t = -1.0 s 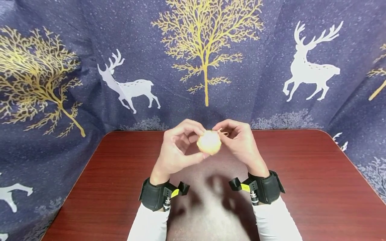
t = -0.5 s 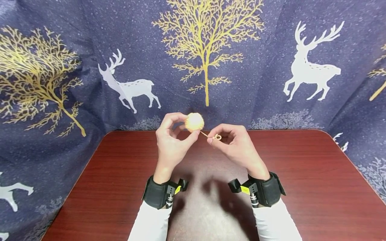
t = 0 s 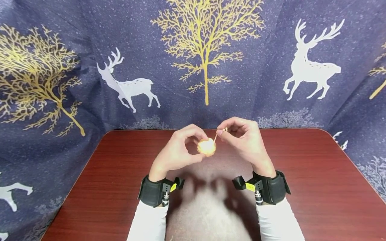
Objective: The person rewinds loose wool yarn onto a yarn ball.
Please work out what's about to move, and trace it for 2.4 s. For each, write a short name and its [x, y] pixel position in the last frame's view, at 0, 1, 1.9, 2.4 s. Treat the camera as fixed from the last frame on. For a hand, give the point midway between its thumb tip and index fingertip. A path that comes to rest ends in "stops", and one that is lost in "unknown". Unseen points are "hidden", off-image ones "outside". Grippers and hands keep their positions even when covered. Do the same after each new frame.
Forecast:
small pale yellow yarn ball: [207, 147] [196, 122] [203, 126] [209, 138]
left hand: [205, 149] [194, 126] [204, 131] [208, 137]
right hand: [218, 132] [206, 138] [212, 127] [209, 142]

